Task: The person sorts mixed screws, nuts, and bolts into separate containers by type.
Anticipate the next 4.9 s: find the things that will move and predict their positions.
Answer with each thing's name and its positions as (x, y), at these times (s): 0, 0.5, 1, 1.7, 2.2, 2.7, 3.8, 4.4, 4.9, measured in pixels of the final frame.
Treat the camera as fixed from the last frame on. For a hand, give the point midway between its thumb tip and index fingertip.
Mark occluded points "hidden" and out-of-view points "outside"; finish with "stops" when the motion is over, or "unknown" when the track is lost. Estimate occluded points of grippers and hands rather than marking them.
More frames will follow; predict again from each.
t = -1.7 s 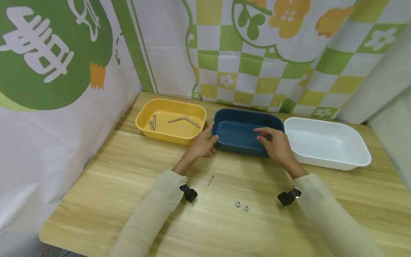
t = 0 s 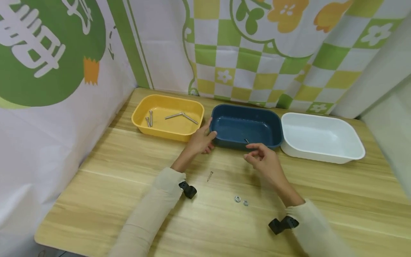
thin silver screw: (210, 176) (210, 176) (210, 176) (210, 176) (211, 175) (210, 174) (208, 171) (213, 164) (225, 155)
right hand: (248, 151) (239, 163) (225, 170) (215, 173) (213, 173) (212, 174) (211, 172) (216, 163) (228, 154)

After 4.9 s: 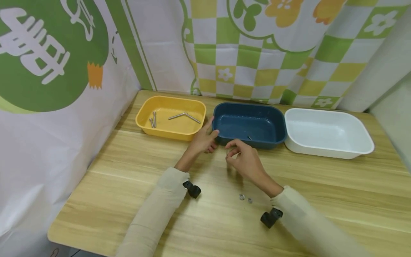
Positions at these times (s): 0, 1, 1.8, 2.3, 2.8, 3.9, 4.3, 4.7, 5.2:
thin silver screw: (227, 153) (248, 140) (262, 131) (264, 129) (267, 124) hidden hidden hidden hidden
left hand: (219, 123) (219, 123) (219, 122) (219, 122) (218, 123) (218, 123) (219, 123) (218, 123) (224, 133)
right hand: (230, 152) (250, 140) (263, 132) (265, 130) (266, 130) (271, 132) (276, 134) (294, 138) (328, 140)

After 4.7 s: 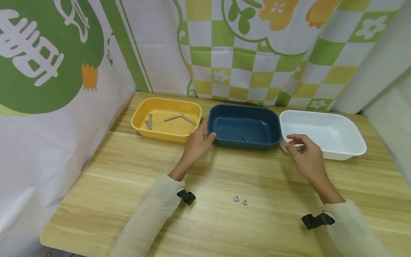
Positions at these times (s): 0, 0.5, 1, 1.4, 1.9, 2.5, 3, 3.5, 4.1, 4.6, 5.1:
larger silver hex nut: (236, 198) (236, 198) (236, 198) (236, 198) (236, 198) (236, 198) (236, 198) (236, 199) (237, 200) (246, 188) (260, 176)
left hand: (214, 125) (220, 135) (220, 155) (219, 174) (225, 188) (234, 197) (237, 199) (239, 200) (239, 201) (248, 189) (262, 177)
right hand: (288, 140) (322, 142) (364, 143) (379, 141) (373, 141) (367, 144) stops

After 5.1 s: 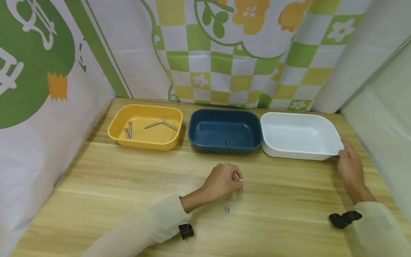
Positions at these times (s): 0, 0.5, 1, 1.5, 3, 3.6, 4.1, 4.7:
larger silver hex nut: (241, 181) (253, 164) (266, 153) (276, 145) hidden (279, 145) stops
left hand: (243, 182) (255, 164) (267, 154) (277, 146) (283, 139) (271, 137) (259, 156) (236, 177)

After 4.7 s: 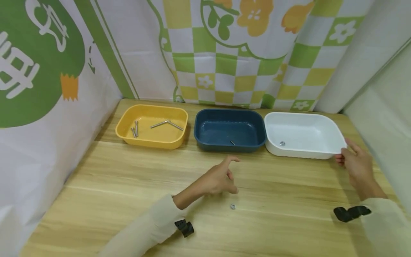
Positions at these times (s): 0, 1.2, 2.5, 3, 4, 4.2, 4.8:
smaller silver hex nut: (232, 206) (232, 206) (238, 200) (247, 186) (275, 154) (277, 149) (278, 140)
left hand: (241, 175) (233, 199) (239, 200) (248, 187) (277, 156) (280, 151) (280, 141)

